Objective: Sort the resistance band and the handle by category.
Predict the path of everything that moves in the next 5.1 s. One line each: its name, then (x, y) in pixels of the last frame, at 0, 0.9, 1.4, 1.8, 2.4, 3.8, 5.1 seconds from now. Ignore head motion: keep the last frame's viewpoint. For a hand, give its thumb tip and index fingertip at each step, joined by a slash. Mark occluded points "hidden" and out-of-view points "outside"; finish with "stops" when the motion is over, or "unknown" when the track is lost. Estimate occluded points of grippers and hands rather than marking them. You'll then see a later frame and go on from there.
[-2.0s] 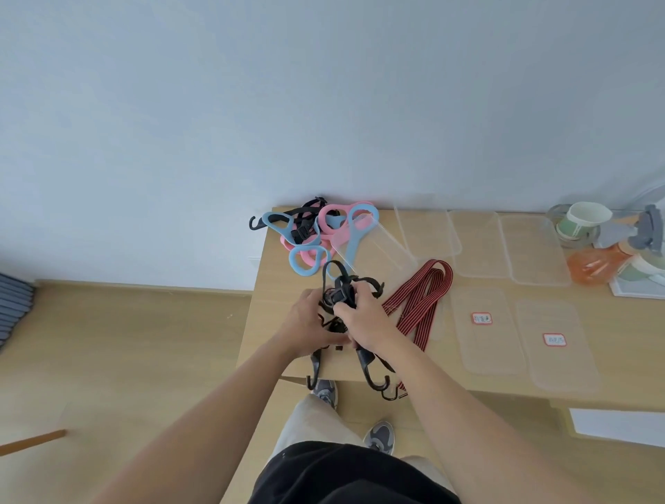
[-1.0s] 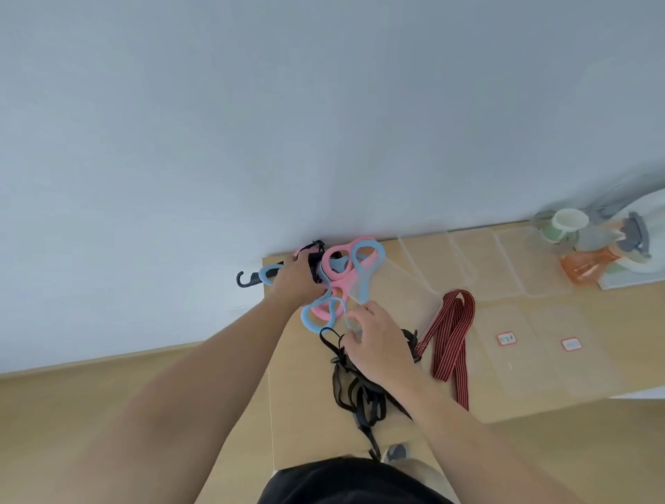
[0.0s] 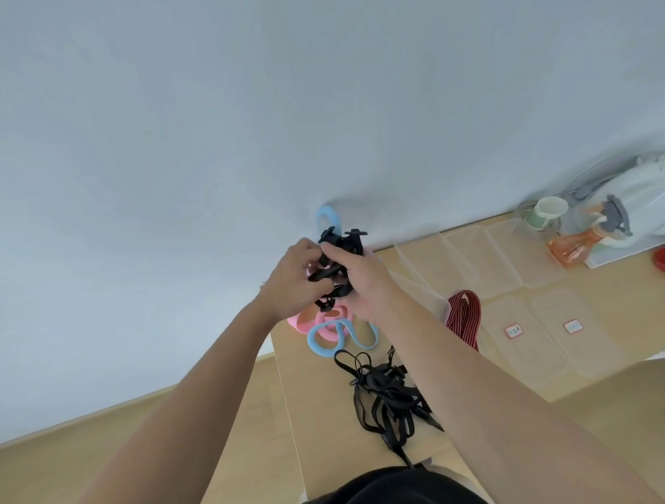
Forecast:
small bundle of black hooked strap: (337, 264) (380, 311) (383, 362) (397, 378) (381, 386) hidden hidden
pink resistance band: (321, 317) (321, 317) (321, 317) (321, 317) (321, 317) (377, 240) (390, 138)
blue resistance band: (332, 330) (328, 291) (335, 290) (333, 289) (361, 296) (361, 295) (317, 305)
left hand: (331, 284)/(330, 276) (296, 277)/(303, 285) (303, 289)/(313, 289) (296, 297)/(305, 292) (319, 316)/(309, 319) (327, 292)/(316, 300) (296, 214)/(292, 202)
right hand: (319, 247)/(317, 247) (376, 324)/(382, 327) (393, 409)/(387, 380) (400, 393)/(404, 380) (403, 430)/(386, 366) (366, 265)/(371, 260) (338, 282)/(325, 279)

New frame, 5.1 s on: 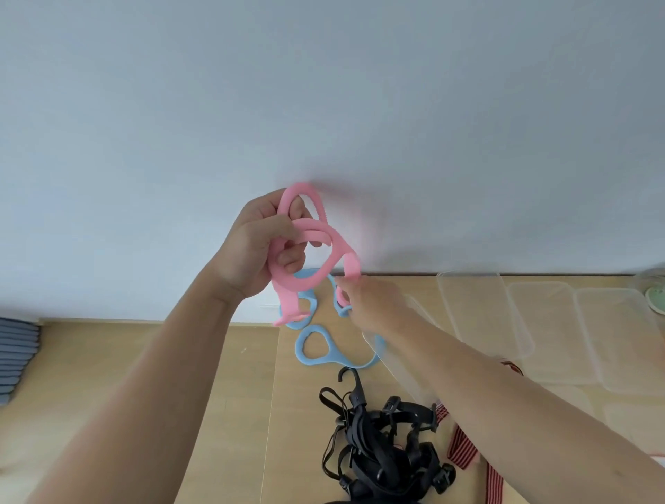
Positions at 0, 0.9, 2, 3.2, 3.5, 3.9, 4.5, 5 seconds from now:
pink resistance band: (309, 247) (223, 245) (96, 245) hidden hidden outside outside outside
blue resistance band: (330, 317) (302, 302) (216, 219) hidden hidden outside outside outside
left hand: (295, 240)/(291, 227) (219, 238)/(234, 226) (118, 157)/(159, 185) unknown
right hand: (358, 302)/(345, 294) (323, 260)/(307, 252) outside/(309, 7) unknown

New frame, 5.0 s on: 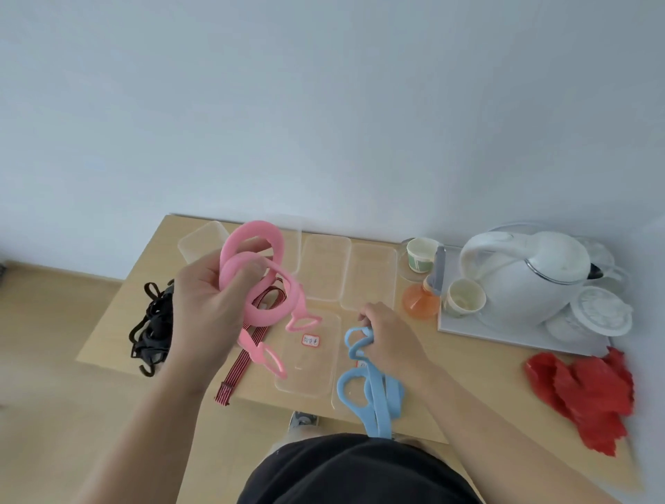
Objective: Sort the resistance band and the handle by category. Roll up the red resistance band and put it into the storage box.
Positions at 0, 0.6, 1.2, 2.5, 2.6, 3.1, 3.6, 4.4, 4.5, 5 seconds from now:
large tangle of black hooked straps: (156, 330) (156, 330) (156, 330) (156, 330) (156, 330) (156, 330) (156, 330) (170, 323) (175, 326) (182, 320)
pink resistance band: (261, 286) (244, 286) (254, 273) (297, 349) (298, 349) (296, 340) stops
blue resistance band: (371, 382) (367, 387) (375, 366) stops
left hand: (259, 266)/(273, 257) (245, 270)/(254, 264) (245, 251)/(257, 250) (284, 331)/(277, 314) (288, 332)/(278, 315) (282, 330)/(280, 306) (288, 324)/(294, 307) (183, 349)/(185, 333) (167, 357)/(167, 330) (175, 343)/(175, 326)
right hand: (372, 346)/(358, 324) (366, 361)/(352, 327) (229, 336)/(249, 283) (303, 323)/(322, 320) (303, 330)/(314, 328) (307, 320)/(308, 320) (301, 326)/(305, 321) (224, 356)/(223, 351) (213, 360)/(211, 345) (235, 358)/(246, 343)

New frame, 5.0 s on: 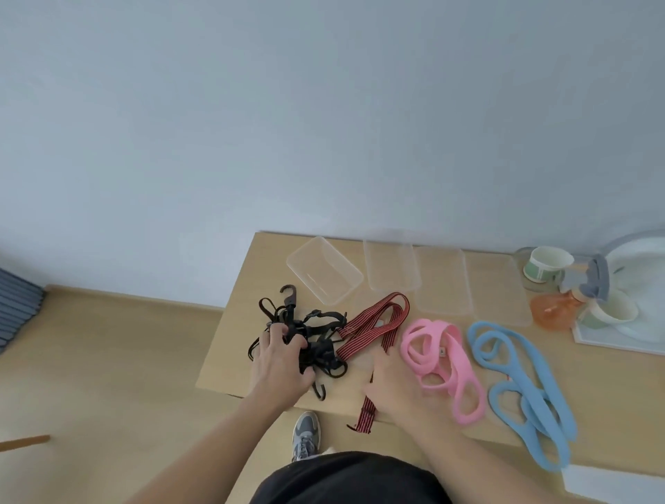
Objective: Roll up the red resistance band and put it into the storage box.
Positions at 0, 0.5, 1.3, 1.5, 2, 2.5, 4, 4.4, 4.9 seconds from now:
large tangle of black hooked straps: (304, 341) (292, 345) stops
red and black striped resistance band: (375, 326) (377, 334) (375, 353) (376, 354) (379, 360) (392, 354) (355, 234) (340, 232) (312, 253)
left hand: (312, 366)/(305, 347) (350, 369)/(358, 358) (360, 410)/(367, 400) (365, 403)/(366, 397) (377, 385)/(378, 385) (396, 366)/(392, 366) (338, 217)/(339, 211) (316, 210)/(321, 208) (285, 244)/(305, 244)
right hand: (370, 379)/(375, 363) (373, 376)/(377, 372) (362, 369)/(363, 361) (368, 365)/(369, 358) (386, 354)/(379, 349) (393, 398)/(395, 377) (349, 239)/(350, 232) (333, 236)/(335, 227) (301, 230)/(305, 237)

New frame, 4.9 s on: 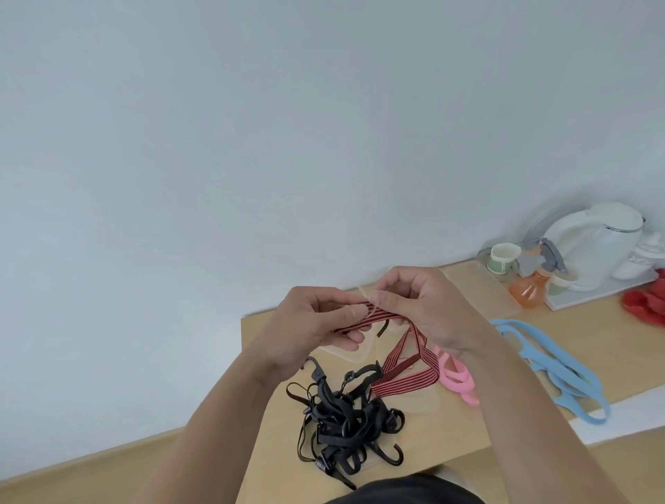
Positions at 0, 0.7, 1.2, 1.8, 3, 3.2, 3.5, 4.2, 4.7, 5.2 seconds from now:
red and black striped resistance band: (368, 314) (355, 298) (341, 285) (341, 271) (334, 271) (329, 265) (325, 260) (350, 265) (351, 271) (346, 272)
left hand: (363, 312)/(369, 307) (349, 292)/(358, 284) (329, 277)/(335, 271) (333, 279)/(330, 267) (342, 270)/(333, 242) (328, 260)/(320, 246) (311, 256)/(307, 249) (340, 274)/(343, 275) (347, 271)/(340, 263) (342, 269)/(335, 247)
right hand: (369, 294)/(372, 300) (367, 275)/(353, 272) (336, 286)/(327, 293) (354, 273)/(346, 266) (341, 258)/(336, 256) (343, 269)/(337, 258) (346, 278)/(343, 256) (369, 247)/(360, 239) (348, 254)/(342, 243) (346, 256)/(334, 249)

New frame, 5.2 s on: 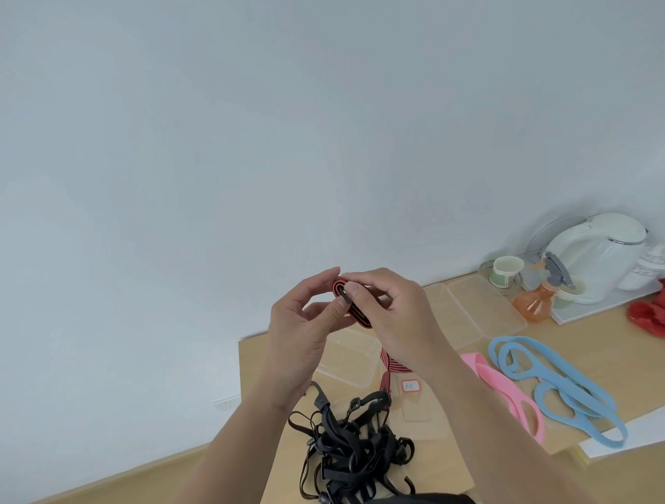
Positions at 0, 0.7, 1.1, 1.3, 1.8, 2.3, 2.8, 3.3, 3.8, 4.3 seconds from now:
red and black striped resistance band: (352, 301) (347, 300) (346, 298) (344, 294) (358, 302) (367, 298) (366, 284) (373, 284) (380, 278) (386, 257)
left hand: (347, 298)/(339, 274) (321, 290)/(332, 288) (319, 286)/(329, 283) (317, 283)/(327, 280) (340, 305)/(338, 305) (373, 297)/(357, 304) (363, 283)/(351, 252) (352, 274)/(354, 277) (382, 272)/(373, 289) (379, 254)/(372, 253)
right hand: (352, 284)/(338, 277) (358, 298)/(350, 287) (362, 300)/(356, 287) (361, 297)/(357, 280) (373, 287)/(368, 281) (380, 274)/(376, 272) (379, 277)/(367, 265) (383, 291)/(374, 267) (407, 260)/(391, 284) (421, 232)/(378, 278)

